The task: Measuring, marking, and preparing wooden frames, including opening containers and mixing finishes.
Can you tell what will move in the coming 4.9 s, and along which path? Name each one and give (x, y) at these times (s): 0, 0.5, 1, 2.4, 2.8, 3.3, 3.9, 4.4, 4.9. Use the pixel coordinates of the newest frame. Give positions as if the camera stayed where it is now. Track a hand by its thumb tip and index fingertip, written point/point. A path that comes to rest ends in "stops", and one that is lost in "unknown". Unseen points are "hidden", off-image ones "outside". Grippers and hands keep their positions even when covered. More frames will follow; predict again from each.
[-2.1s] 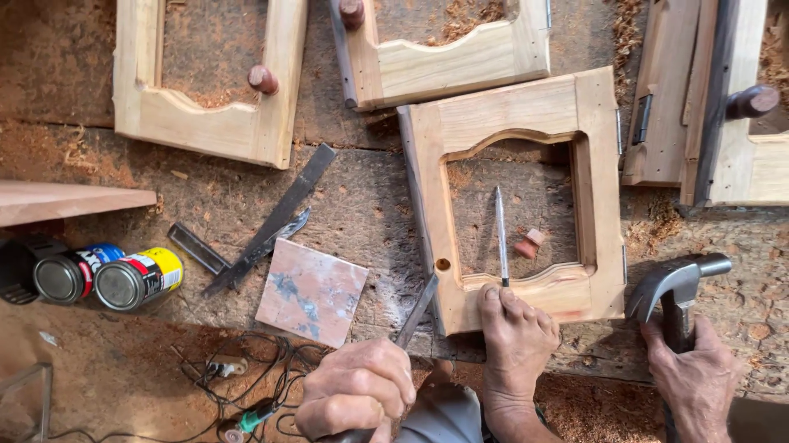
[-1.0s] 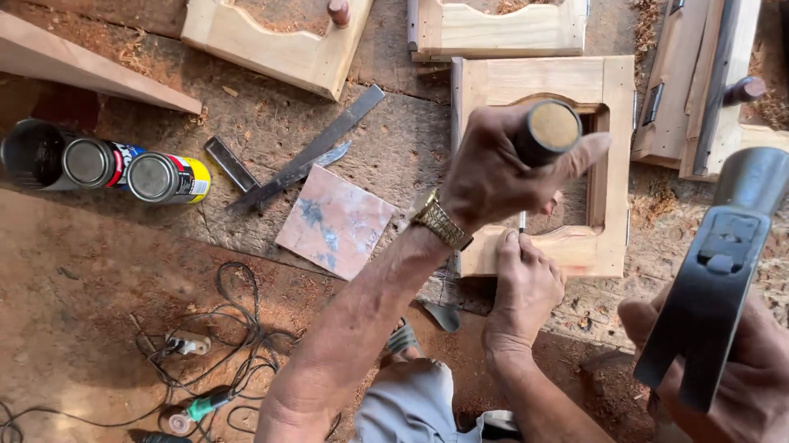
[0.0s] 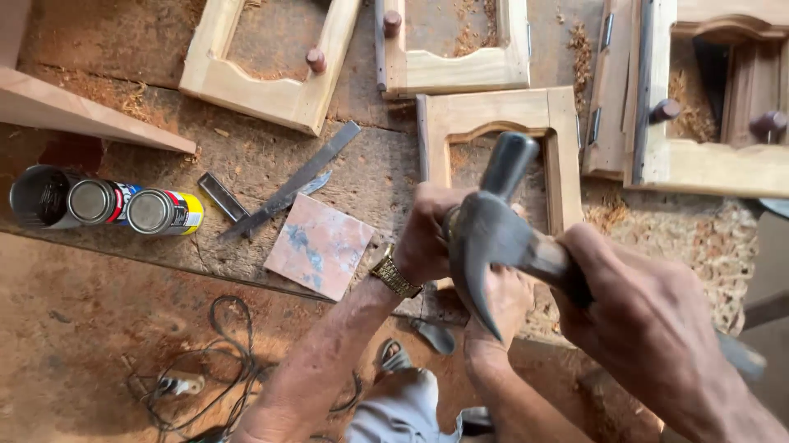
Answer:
chisel with dark wooden handle: (454, 223) (439, 176) (430, 174) (555, 119) (550, 159) (512, 200) (469, 208) (442, 225) (515, 157)
claw hammer: (561, 268) (624, 295) (646, 290) (644, 295) (641, 295) (672, 287) (608, 291) (546, 263) (635, 307)
left hand: (491, 237)/(479, 224) (512, 200)/(480, 201) (513, 179)/(499, 168) (609, 142)/(584, 142) (595, 187)/(575, 176) (560, 218)/(524, 210) (512, 228)/(499, 220) (501, 228)/(480, 217) (572, 183)/(544, 147)
right hand: (563, 274)/(572, 261) (585, 282)/(607, 254) (619, 268)/(632, 282) (618, 271)/(629, 283) (616, 269)/(628, 287) (591, 234)/(615, 233) (562, 256)/(576, 246) (551, 270)/(557, 253) (611, 287)/(626, 300)

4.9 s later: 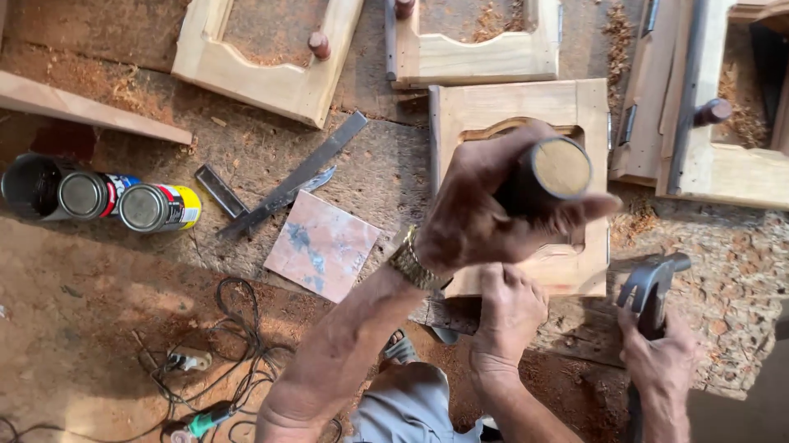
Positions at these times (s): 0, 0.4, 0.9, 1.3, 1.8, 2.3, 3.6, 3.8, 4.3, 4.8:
chisel with dark wooden handle: (540, 180) (504, 184) (495, 190) (481, 226) (472, 217) (488, 218) (491, 243) (485, 243) (395, 189) (396, 199)
claw hammer: (651, 326) (651, 327) (650, 327) (651, 325) (574, 281) (595, 289) (610, 318) (687, 305) (639, 311) (628, 309)
left hand: (605, 216)/(575, 171) (566, 204)/(531, 194) (558, 212)/(512, 198) (531, 248)/(510, 229) (516, 267)/(513, 242) (524, 258)/(524, 234) (520, 260)/(514, 236) (536, 258)/(509, 237) (468, 177)/(430, 191) (468, 182)/(438, 197)
right hand: (627, 303)/(642, 318) (621, 305)/(640, 324) (622, 306)/(644, 328) (622, 302)/(643, 324) (589, 296)/(590, 282) (594, 294)/(599, 268) (596, 334)/(601, 296) (639, 290)/(657, 283) (615, 287)/(625, 298) (605, 293)/(616, 299)

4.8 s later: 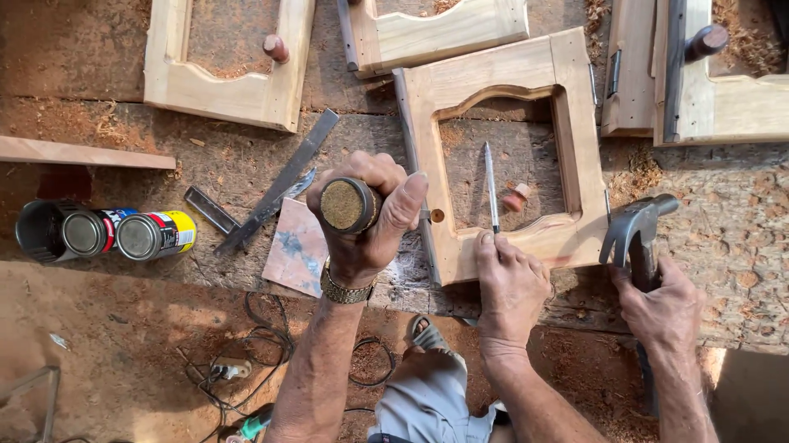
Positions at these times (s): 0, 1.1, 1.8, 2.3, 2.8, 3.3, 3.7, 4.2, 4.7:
chisel with dark wooden handle: (354, 207) (449, 189) (429, 206) (433, 206) (437, 207) (436, 191) (447, 217) (437, 227) (423, 226)
claw hammer: (645, 281) (586, 278) (543, 289) (542, 278) (674, 284) (655, 313) (668, 290) (579, 316) (542, 286)
left hand: (423, 180)/(398, 198) (507, 207)/(484, 196) (493, 192)/(474, 204) (501, 232)/(480, 221) (522, 214)/(484, 196) (503, 185)/(465, 193) (511, 197)/(477, 210) (486, 217)/(475, 213) (506, 218)/(487, 212)
right hand: (618, 267)/(632, 271) (567, 283)/(569, 268) (550, 270)/(547, 249) (553, 270)/(553, 240) (641, 262)/(655, 263) (621, 287)/(637, 299) (630, 287)/(654, 284) (570, 326)/(578, 301) (555, 301)/(550, 269)

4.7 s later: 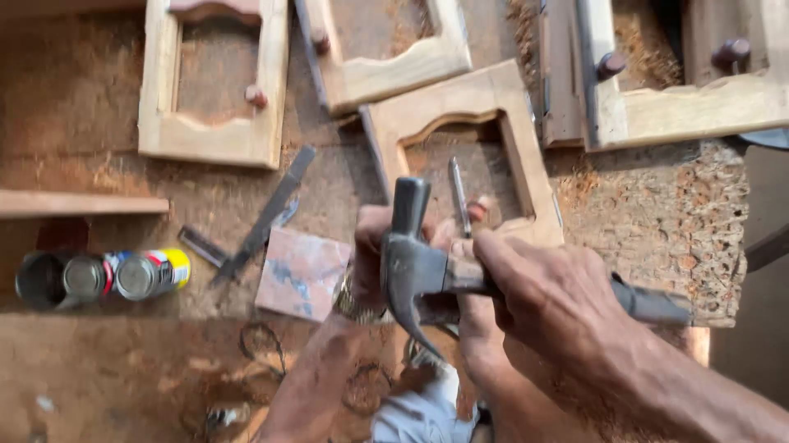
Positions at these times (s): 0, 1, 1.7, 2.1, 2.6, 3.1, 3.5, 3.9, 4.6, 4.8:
chisel with dark wooden handle: (387, 234) (367, 236) (335, 235) (333, 244) stops
claw hammer: (499, 281) (638, 274) (623, 273) stops
small reddish wooden knob: (477, 209) (477, 209) (473, 221) (408, 242) (409, 241) (410, 242) (415, 239) (423, 244) (420, 241) (439, 240)
left hand: (452, 218)/(437, 215) (381, 237)/(371, 225) (349, 273)/(348, 260) (334, 270)/(345, 249) (335, 269)/(348, 249) (336, 269)/(346, 249) (338, 267)/(349, 247) (338, 276)/(343, 250) stops
right hand: (507, 291)/(498, 261) (459, 270)/(453, 246) (485, 232)/(486, 213) (435, 243)/(434, 233) (428, 239)/(428, 232) (419, 241)/(420, 232) (422, 238)/(423, 230) (438, 264)/(438, 212) (417, 251)/(417, 231) (441, 249)/(441, 230)

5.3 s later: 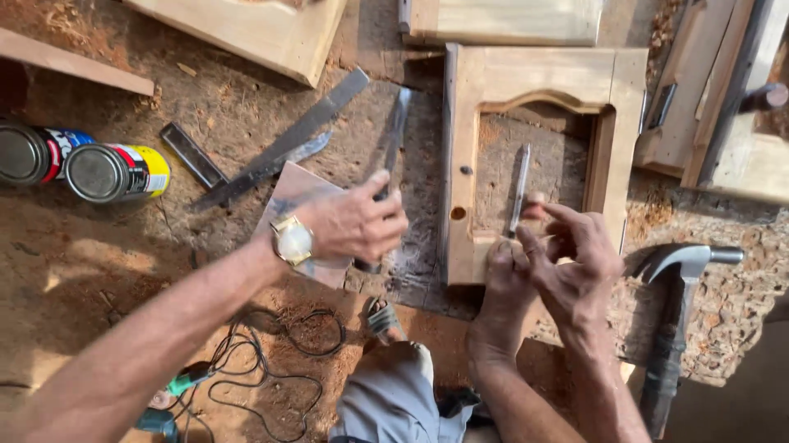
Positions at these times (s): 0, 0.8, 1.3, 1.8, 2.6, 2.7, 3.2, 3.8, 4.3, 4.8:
chisel with dark wooden handle: (385, 182) (647, 150) (618, 185) (612, 193) (613, 195) (611, 194) (582, 225) (583, 205) (565, 187) (501, 163)
claw hammer: (672, 330) (672, 330) (672, 330) (672, 330) (672, 330) (672, 330) (668, 320) (730, 323) (757, 328) (705, 298)
small reddish wooden knob: (534, 208) hidden hidden hidden hidden hidden hidden hidden hidden (634, 228)
left hand: (388, 243)/(383, 226) (662, 183)/(694, 132) (682, 242)/(661, 211) (668, 247)/(651, 214) (662, 248)/(663, 209) (658, 246)/(655, 212) (617, 269)/(623, 246) (628, 255)/(606, 234) (598, 242)/(580, 226) (669, 162)/(606, 162)
right hand: (523, 233)/(544, 210) (505, 233)/(492, 229) (480, 230)/(480, 222) (476, 236)/(479, 226) (478, 237)/(480, 229) (475, 237)/(478, 229) (647, 312)/(678, 323) (718, 279)/(736, 277) (668, 318)/(699, 285) (683, 286)/(692, 290)

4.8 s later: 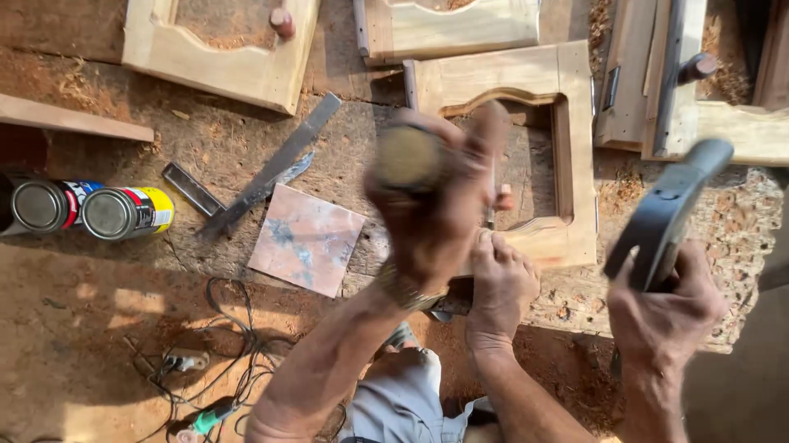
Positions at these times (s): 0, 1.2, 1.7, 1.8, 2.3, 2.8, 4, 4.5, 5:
chisel with dark wooden handle: (411, 166) (338, 207) (399, 213) (399, 213) (399, 213) (425, 145) (408, 197) (222, 159) (182, 113)
claw hammer: (657, 265) (667, 286) stops
small reddish wooden knob: (503, 198) (478, 276) (492, 265) (494, 268) (499, 284) (557, 219) (527, 203) hidden hidden
left hand: (500, 143)/(482, 152) (342, 246)/(356, 239) unknown
right hand: (637, 257)/(647, 260) (508, 204)/(515, 183) (490, 187)/(512, 165) (498, 189)/(523, 167) (495, 201)/(498, 189) (516, 189)/(531, 182) (498, 177)/(517, 179) (512, 183)/(551, 168) (512, 189)/(518, 174)

